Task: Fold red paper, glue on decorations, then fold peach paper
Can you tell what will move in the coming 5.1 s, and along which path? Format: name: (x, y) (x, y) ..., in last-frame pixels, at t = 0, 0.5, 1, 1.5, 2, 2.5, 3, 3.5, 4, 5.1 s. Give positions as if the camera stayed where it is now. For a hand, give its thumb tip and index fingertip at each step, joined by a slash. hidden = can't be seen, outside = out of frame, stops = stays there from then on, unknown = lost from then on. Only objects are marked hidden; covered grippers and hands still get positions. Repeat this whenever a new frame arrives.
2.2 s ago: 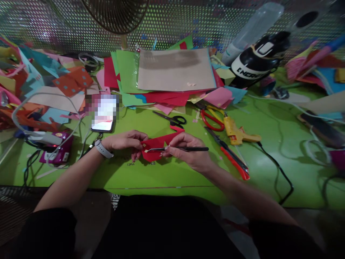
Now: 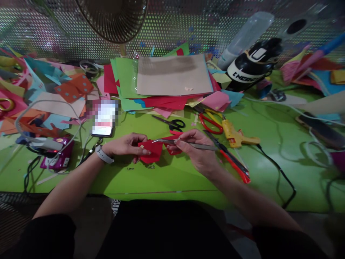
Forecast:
red paper glasses cutout: (158, 147) (161, 142) (160, 138) (159, 136) (157, 129) (153, 123) stops
metal tweezers: (184, 145) (195, 138) (218, 129) (228, 132) (190, 152) (188, 151) (189, 149) (225, 133) (219, 132) (225, 114)
left hand: (149, 155)/(144, 152) (147, 158)/(140, 148) (149, 151)/(140, 146) (146, 152)/(143, 140) (143, 141)/(141, 128) (140, 134)/(136, 121) (139, 132)/(136, 120) (141, 133)/(138, 120) stops
right hand: (175, 143)/(180, 140) (187, 135)/(191, 134) (209, 121)/(209, 120) (212, 124)/(203, 117) (191, 148)/(180, 144) (241, 130)/(231, 124) (193, 155)/(195, 157) (232, 134)/(226, 134) (210, 129)/(204, 133) (210, 115)/(208, 115)

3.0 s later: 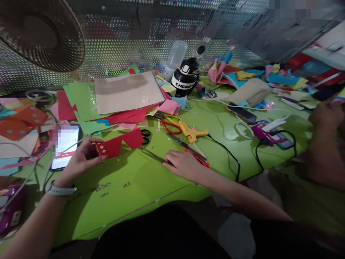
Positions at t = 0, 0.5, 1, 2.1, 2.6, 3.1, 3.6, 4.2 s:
metal tweezers: (158, 158) (173, 141) (172, 139) (175, 122) (174, 122) (171, 134) (151, 158) (151, 169)
right hand: (164, 163)/(167, 163) (179, 140)/(178, 139) (166, 138)/(165, 141) (167, 124)/(166, 124) (165, 124)/(164, 125) (160, 136)/(159, 136) (143, 161)/(141, 159) (147, 169)/(138, 169)

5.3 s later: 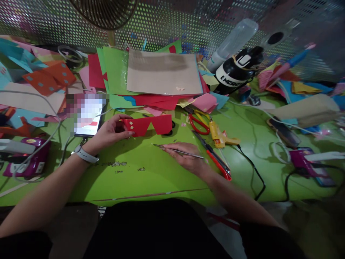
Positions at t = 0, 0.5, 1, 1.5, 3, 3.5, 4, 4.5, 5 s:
metal tweezers: (179, 152) (180, 143) (224, 134) (210, 124) (209, 120) (206, 122) (215, 121) (191, 141) (187, 158)
right hand: (166, 151)/(161, 150) (169, 144)/(167, 143) (209, 132)/(207, 130) (198, 122)/(196, 122) (197, 118)/(196, 118) (195, 120)/(193, 120) (201, 118)/(199, 119) (175, 141)/(173, 140) (172, 154)/(166, 150)

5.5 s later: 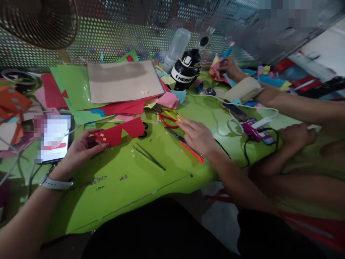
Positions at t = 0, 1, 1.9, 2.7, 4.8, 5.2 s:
yellow hot glue gun: (180, 119) (145, 148) (130, 152) (132, 151) (130, 153) (134, 152)
left hand: (107, 146)/(103, 132) (106, 151)/(104, 134) (106, 153)/(105, 135) stops
right hand: (186, 134)/(176, 125) (143, 157)/(143, 154) (127, 162)/(134, 154) (130, 161)/(134, 156) (128, 163)/(136, 156) (132, 160)/(140, 156)

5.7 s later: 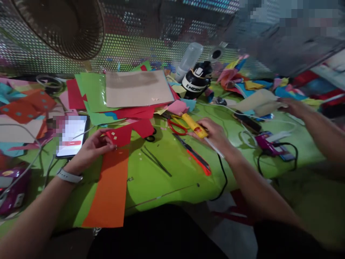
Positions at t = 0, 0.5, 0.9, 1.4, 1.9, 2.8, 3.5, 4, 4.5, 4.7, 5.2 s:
metal tweezers: (157, 161) (157, 161) (158, 161) (184, 154) (171, 157) (161, 154) (160, 154) (162, 146) (147, 148) (146, 151) (146, 136)
yellow hot glue gun: (195, 126) (191, 130) (188, 133) stops
tiny yellow paper diamond: hidden hidden hidden (140, 156) (140, 156) (140, 156) (140, 155) (140, 155) (124, 146) stops
left hand: (114, 147)/(113, 131) (114, 144)/(111, 130) (115, 146)/(111, 132) (115, 147)/(111, 133) (116, 148)/(113, 133) (116, 147)/(114, 133) (116, 147)/(115, 133) (117, 148)/(116, 134) (118, 151)/(118, 138) (117, 150)/(117, 139) (116, 149)/(114, 137)
right hand: (189, 133)/(193, 129) (197, 135)/(193, 127) (165, 169)/(170, 171) (184, 153)/(184, 150) (161, 159)/(160, 161) (153, 158)/(149, 155) (154, 157)/(148, 154) (157, 147)/(153, 149) (139, 151)/(132, 147) (137, 152)/(131, 150) (145, 133)/(140, 137)

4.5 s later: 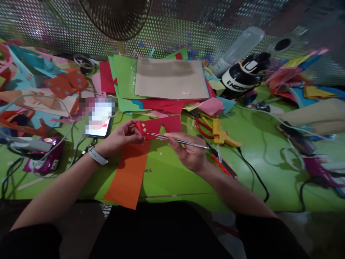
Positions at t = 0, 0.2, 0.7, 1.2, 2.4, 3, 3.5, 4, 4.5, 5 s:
red paper glasses cutout: (158, 124) (158, 123) (158, 120) (157, 119) (159, 121) (159, 120) (157, 116) (156, 114) (151, 115) (150, 115)
metal tweezers: (180, 141) (178, 143) (176, 128) (173, 128) (172, 128) (171, 129) (172, 129) (171, 129) (173, 130) (181, 127)
left hand: (143, 138)/(143, 125) (142, 136)/(141, 126) (141, 136)/(140, 124) (141, 136)/(140, 123) (143, 138)/(142, 124) (144, 140)/(140, 127) (145, 140)/(140, 130) (144, 139)/(139, 129) (142, 135)/(134, 128) (141, 137)/(134, 126)
right hand: (167, 142)/(160, 137) (164, 143)/(158, 139) (175, 125)/(167, 128) (171, 124)/(167, 128) (172, 124)/(168, 128) (173, 123)/(166, 129) (173, 124)/(166, 129) (175, 123)/(166, 128) (176, 124)/(169, 129) (186, 120)/(176, 125)

